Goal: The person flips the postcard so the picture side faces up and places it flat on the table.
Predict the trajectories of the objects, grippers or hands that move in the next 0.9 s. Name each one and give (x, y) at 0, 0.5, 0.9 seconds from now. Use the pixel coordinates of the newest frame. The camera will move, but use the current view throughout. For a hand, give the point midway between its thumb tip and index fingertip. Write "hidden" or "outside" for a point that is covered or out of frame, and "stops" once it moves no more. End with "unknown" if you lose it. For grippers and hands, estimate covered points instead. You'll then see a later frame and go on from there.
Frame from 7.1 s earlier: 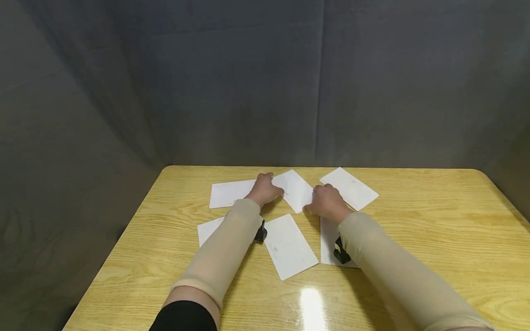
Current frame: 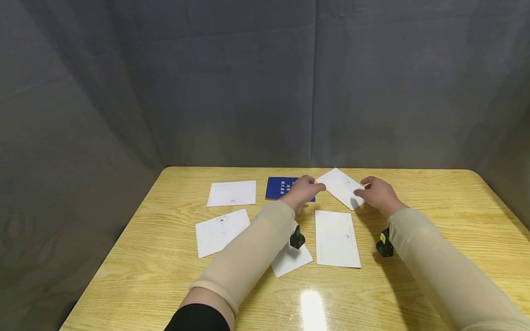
left hand: (317, 182) (332, 189) (337, 191)

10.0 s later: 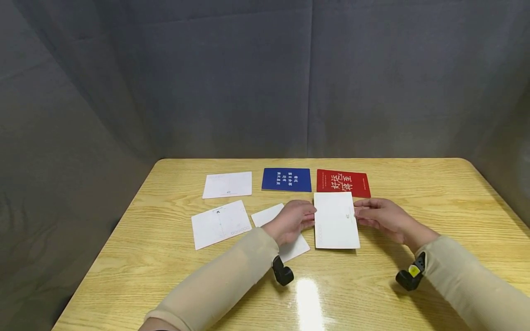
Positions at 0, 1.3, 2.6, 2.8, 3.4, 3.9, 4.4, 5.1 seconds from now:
blue postcard with two large white characters and a white back: (336, 220) (338, 217) (342, 205) (339, 206) (338, 214) (339, 221) (340, 226) (335, 237)
left hand: (315, 206) (316, 206) (315, 196) (314, 198) (316, 208) (320, 216) (320, 219) (319, 220)

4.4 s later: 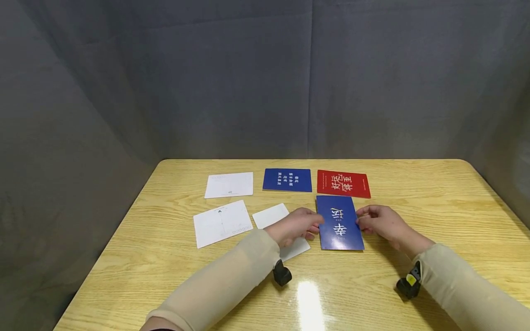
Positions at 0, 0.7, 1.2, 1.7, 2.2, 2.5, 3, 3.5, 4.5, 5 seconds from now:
blue postcard with two large white characters and a white back: (339, 222) (325, 236) stops
green postcard with white text and a white back: (291, 249) (291, 249) (291, 249) (291, 249) (291, 249) (291, 249) (291, 249) (278, 235) stops
left hand: (320, 218) (319, 219) (301, 212) (283, 212) (271, 216) (266, 221) stops
right hand: (352, 217) (353, 216) (344, 213) (329, 212) (314, 211) (309, 210) (303, 213) (300, 216) stops

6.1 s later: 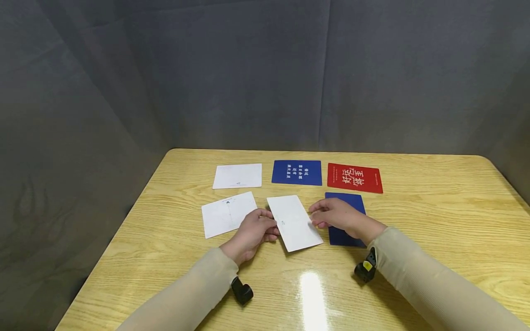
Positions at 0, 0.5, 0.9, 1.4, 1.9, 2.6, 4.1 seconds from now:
green postcard with white text and a white back: (295, 222) (294, 220) (294, 218) (292, 217) (292, 214) (290, 208) (292, 214)
left hand: (276, 217) (275, 217) (275, 216) (273, 214) (274, 213) (272, 208) (272, 209)

